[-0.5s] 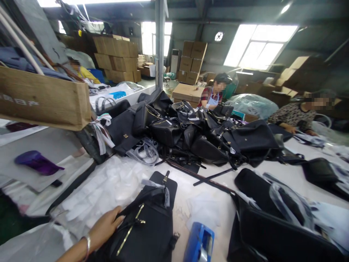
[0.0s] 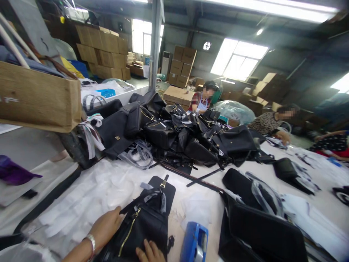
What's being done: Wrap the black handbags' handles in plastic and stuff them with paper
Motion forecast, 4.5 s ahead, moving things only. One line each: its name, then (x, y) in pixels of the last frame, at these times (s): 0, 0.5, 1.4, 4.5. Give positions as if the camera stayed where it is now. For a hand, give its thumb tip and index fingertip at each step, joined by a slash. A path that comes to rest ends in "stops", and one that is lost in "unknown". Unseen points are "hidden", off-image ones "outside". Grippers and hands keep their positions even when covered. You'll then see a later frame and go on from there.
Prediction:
black handbag with gold zipper: (143, 231) (152, 233) (153, 221) (167, 190)
left hand: (122, 214)/(123, 216) (147, 199)/(153, 187) (126, 251)/(122, 253) (91, 184)/(91, 187)

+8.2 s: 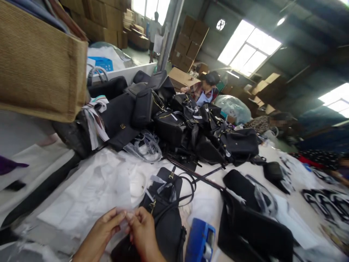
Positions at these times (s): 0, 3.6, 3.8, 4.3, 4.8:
clear plastic handle sleeve: (123, 195) (142, 201) (144, 202) (147, 205) (152, 203)
left hand: (130, 212)/(131, 212) (149, 204)/(144, 202) unknown
right hand: (129, 212)/(132, 219) (163, 229)/(161, 234) (166, 234)/(162, 242) unknown

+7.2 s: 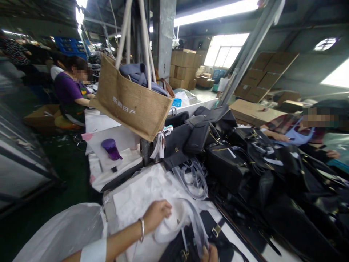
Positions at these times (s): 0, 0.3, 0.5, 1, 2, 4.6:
black handbag with gold zipper: (202, 246) (202, 246) (202, 246) (202, 246) (202, 246) outside
clear plastic handle sleeve: hidden hidden hidden (155, 217) (158, 233) outside
left hand: (170, 211)/(172, 210) (154, 168)/(154, 167) (153, 164)/(151, 165) (158, 201)/(158, 202) (160, 230)/(164, 227) outside

